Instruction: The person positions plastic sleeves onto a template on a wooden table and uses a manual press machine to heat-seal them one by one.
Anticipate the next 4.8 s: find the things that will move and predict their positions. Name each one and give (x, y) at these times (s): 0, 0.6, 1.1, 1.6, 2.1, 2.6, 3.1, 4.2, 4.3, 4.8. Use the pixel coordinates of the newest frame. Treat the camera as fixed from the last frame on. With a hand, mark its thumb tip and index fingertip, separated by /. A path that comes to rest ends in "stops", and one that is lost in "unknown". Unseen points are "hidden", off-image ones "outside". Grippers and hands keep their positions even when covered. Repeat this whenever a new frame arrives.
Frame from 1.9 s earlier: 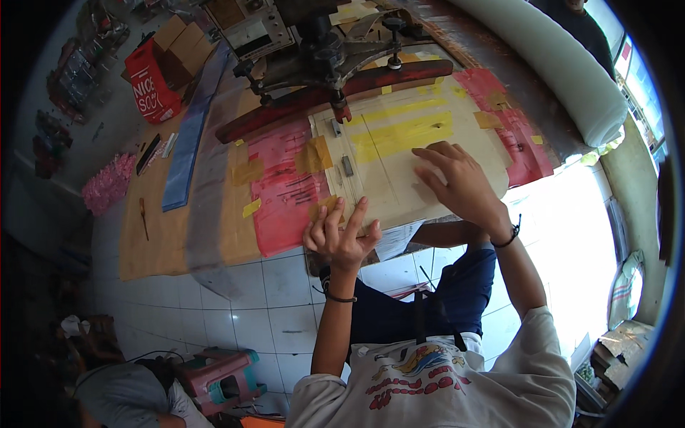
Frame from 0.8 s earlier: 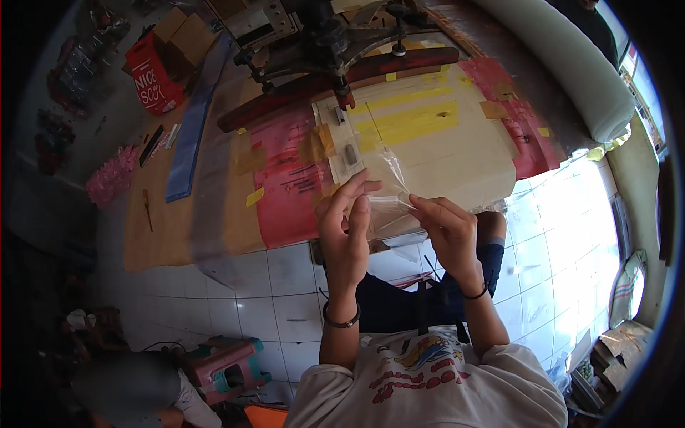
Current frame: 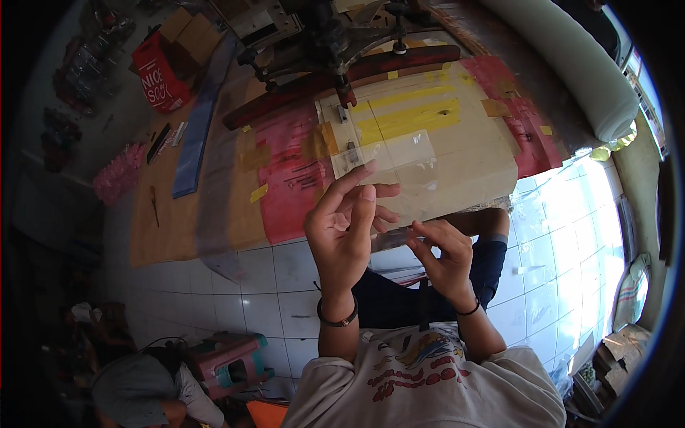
long clear plastic sleeve: (394, 209) (385, 220) (386, 215) (333, 252) (338, 283) (356, 292) (420, 297) (557, 180) (552, 180) (556, 189)
left hand: (369, 189)/(371, 160) (320, 197)/(329, 181) (324, 203)/(332, 189) (220, 284)/(240, 249) (137, 381)/(139, 386) (133, 371)/(137, 364) (170, 319)/(186, 307) (546, 104)/(535, 88) (541, 102)/(532, 85) (539, 102)/(532, 84)
right hand: (409, 242)/(409, 222) (472, 218)/(454, 188) (492, 200)/(462, 176) (364, 286)/(358, 275) (405, 245)/(408, 246) (466, 224)/(464, 219) (593, 252)/(593, 244) (583, 164)/(578, 165) (573, 165)/(572, 166) (588, 183)/(587, 181)

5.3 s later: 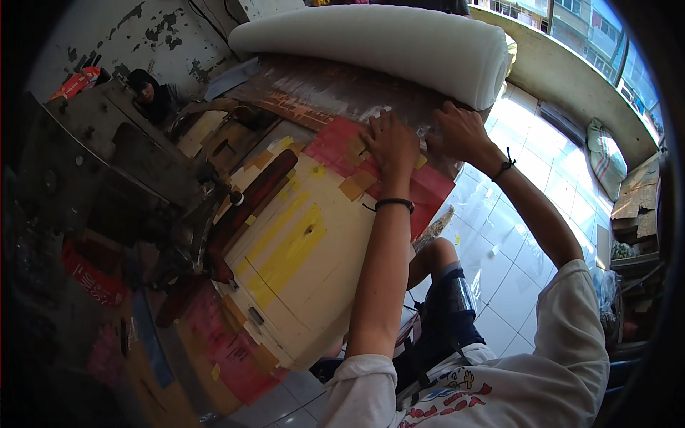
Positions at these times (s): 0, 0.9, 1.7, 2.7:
long clear plastic sleeve: (449, 182) (452, 161) (468, 168) (498, 154)
left hand: (404, 127)/(390, 112) (407, 123)/(391, 111) (404, 125)/(390, 110) (438, 113)/(419, 98)
right hand: (430, 137)/(443, 122) (427, 114)/(431, 90) (505, 150)/(498, 144) (564, 135)/(561, 128)

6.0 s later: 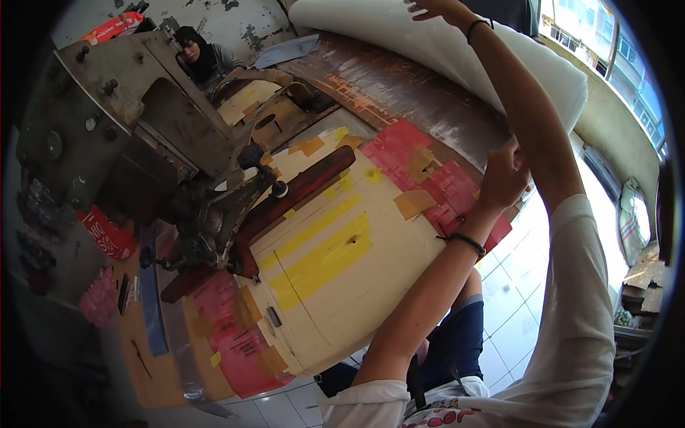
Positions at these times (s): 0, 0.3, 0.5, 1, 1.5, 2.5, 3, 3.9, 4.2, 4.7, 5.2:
long clear plastic sleeve: (487, 112) (428, 105) (433, 116) (457, 123) (442, 126) hidden hidden hidden hidden hidden hidden
long clear plastic sleeve: hidden hidden hidden hidden hidden (174, 346) (174, 346) (186, 387) (176, 398) (178, 383) (179, 385)
left hand: (537, 150)/(529, 156) (508, 142)/(503, 140) (495, 141)/(495, 149) (497, 137)/(495, 150) (503, 160)/(485, 133) (401, 381)/(399, 374) (227, 386)/(196, 378) (213, 427)/(215, 419) outside/(211, 422) (213, 420)/(215, 412) (222, 422)/(217, 417)
right hand: outside (376, 32)/(381, 28) (371, 70)/(381, 61) (527, 112)/(517, 103) (511, 199)/(517, 183) (461, 308)/(475, 282) (467, 242)/(481, 233) (342, 387)/(339, 383) outside/(201, 421) (212, 424)/(210, 410) (215, 418)/(215, 413)

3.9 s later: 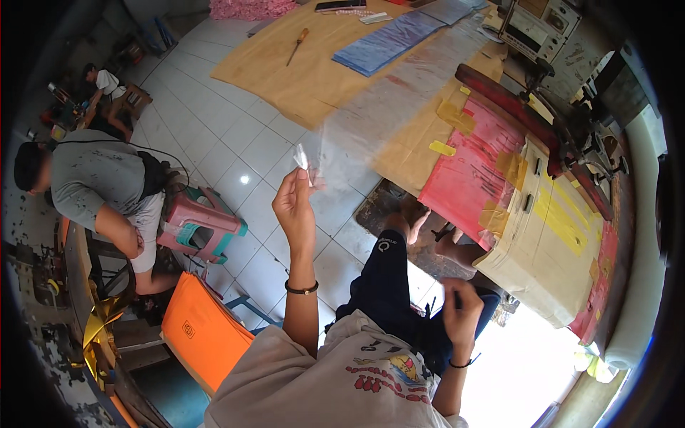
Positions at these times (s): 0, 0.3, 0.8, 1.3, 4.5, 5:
long clear plastic sleeve: (369, 118) (378, 112) (384, 108) (380, 110) (377, 161) (357, 196)
left hand: (299, 170)/(308, 166) (299, 170)/(315, 166) (322, 166)/(328, 164) (323, 179)/(323, 170) (442, 83)/(448, 67) (438, 73)/(441, 59)
right hand: (445, 288)/(447, 282) (340, 180)/(346, 158) (323, 169)/(334, 157) (332, 169)/(335, 165) unknown

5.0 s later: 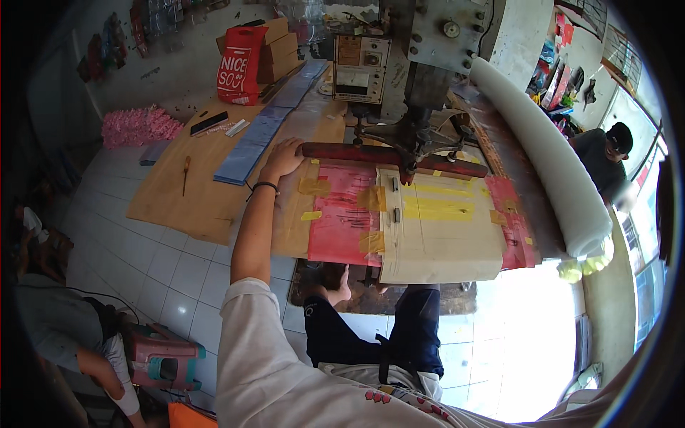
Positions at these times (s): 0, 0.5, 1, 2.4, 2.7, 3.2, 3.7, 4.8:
long clear plastic sleeve: (280, 278) (341, 287) (418, 293) (426, 240) stops
left hand: (302, 152)/(301, 139) (383, 187)/(388, 151) (400, 257)/(402, 246) (424, 258)/(415, 227) (423, 250)/(416, 222) (414, 239)/(418, 214) (410, 241)/(414, 197) (409, 235)/(409, 192)

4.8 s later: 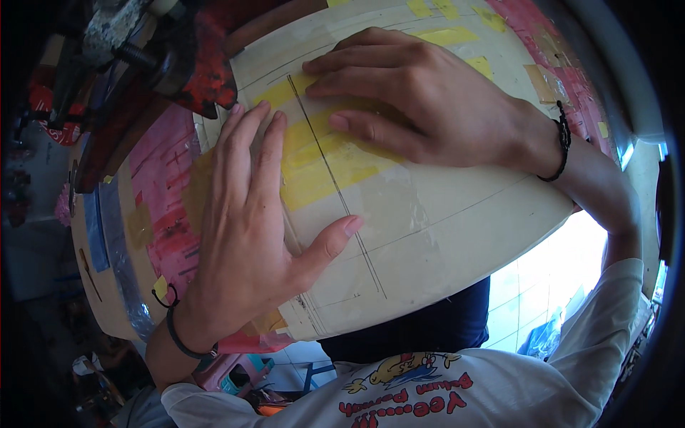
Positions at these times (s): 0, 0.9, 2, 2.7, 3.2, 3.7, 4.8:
long clear plastic sleeve: (380, 209) (364, 218) (382, 202) stops
left hand: (337, 218)/(282, 110) (355, 207)/(282, 116) (333, 232)/(336, 167) (332, 233)/(334, 163) (339, 232)/(340, 160) (349, 235)/(349, 166) (344, 235)/(342, 165)
right hand: (347, 116)/(327, 86) (368, 126)/(347, 94) (354, 118)/(329, 73) (351, 119)/(326, 74) (353, 117)/(328, 69) (351, 121)/(327, 65) (347, 120)/(325, 67)

